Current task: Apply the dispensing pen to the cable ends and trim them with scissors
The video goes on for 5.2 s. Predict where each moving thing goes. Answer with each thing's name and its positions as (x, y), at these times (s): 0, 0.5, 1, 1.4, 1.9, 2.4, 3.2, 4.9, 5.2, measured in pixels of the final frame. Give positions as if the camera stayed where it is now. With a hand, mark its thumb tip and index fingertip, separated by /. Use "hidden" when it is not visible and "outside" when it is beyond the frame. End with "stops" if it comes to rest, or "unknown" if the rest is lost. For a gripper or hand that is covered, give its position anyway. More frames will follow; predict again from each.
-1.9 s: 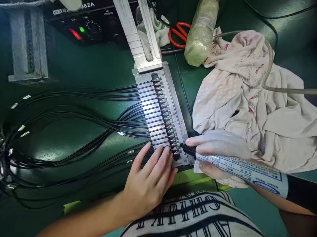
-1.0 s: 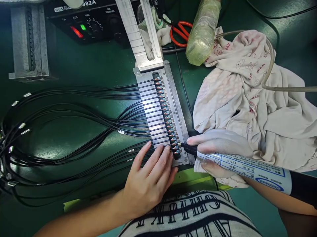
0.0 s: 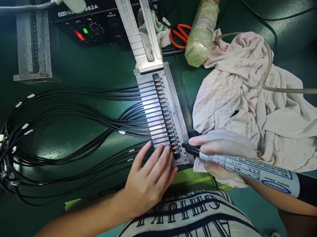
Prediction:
black dispensing pen with blue-white label: (255, 172) (252, 173) (252, 172) (252, 169) (252, 171) (251, 170) (309, 46) (310, 51) (270, 38)
plastic-wrapped cardboard pen sleeve: (203, 31) (203, 31) (203, 31) (203, 31) (203, 31) (203, 31) outside (262, 104) (245, 97)
left hand: (174, 165)/(175, 156) (173, 165)/(175, 156) (174, 165)/(175, 155) (173, 165)/(175, 156) (173, 165)/(175, 156) (173, 166)/(174, 156) (213, 46)/outside (232, 137)/(249, 97) (222, 153)/(233, 125)
right hand: (203, 162)/(201, 154) (199, 160)/(197, 154) (199, 162)/(197, 154) (198, 158)/(197, 149) (200, 160)/(199, 153) (199, 161)/(199, 151) outside outside (193, 1)/(202, 7)

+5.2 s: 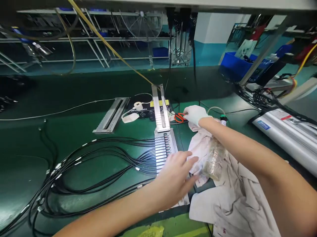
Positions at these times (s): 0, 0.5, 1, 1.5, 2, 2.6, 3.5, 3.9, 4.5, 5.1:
red-handled scissors: (179, 118) (193, 116) (192, 154) (190, 209) (188, 208) (187, 209) (196, 209) (193, 210) (186, 203) (186, 202)
left hand: (196, 176)/(200, 160) (151, 179)/(156, 174) (160, 194)/(166, 188) stops
right hand: (182, 112)/(186, 112) (193, 103)/(200, 105) unknown

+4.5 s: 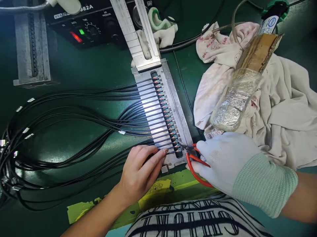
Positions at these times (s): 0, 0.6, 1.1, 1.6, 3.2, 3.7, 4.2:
red-handled scissors: (195, 161) (195, 159) (198, 159) (197, 158) hidden hidden outside
right hand: (194, 154)/(207, 160) (200, 154)/(203, 161) (195, 153)/(210, 161) (197, 152)/(210, 160) outside unknown

